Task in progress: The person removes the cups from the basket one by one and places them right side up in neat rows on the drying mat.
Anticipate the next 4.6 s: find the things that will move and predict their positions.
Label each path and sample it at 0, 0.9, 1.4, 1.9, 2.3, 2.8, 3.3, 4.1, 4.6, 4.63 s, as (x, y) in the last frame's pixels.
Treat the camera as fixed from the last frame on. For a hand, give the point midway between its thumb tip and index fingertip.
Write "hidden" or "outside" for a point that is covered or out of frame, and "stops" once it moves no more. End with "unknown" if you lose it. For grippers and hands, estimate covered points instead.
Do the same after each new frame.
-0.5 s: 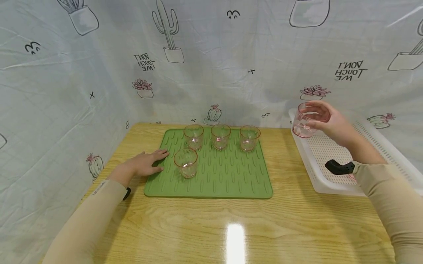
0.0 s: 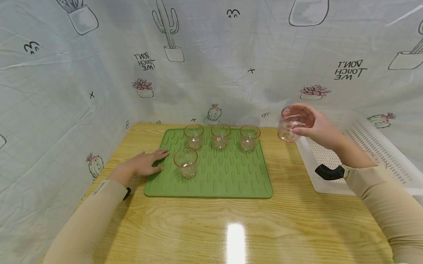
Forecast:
clear pink cup: (293, 124) (256, 141) (246, 146) (234, 151) (226, 159) (223, 160) stops
right hand: (287, 119) (250, 141) (239, 145) (227, 150) (219, 158) (216, 158) stops

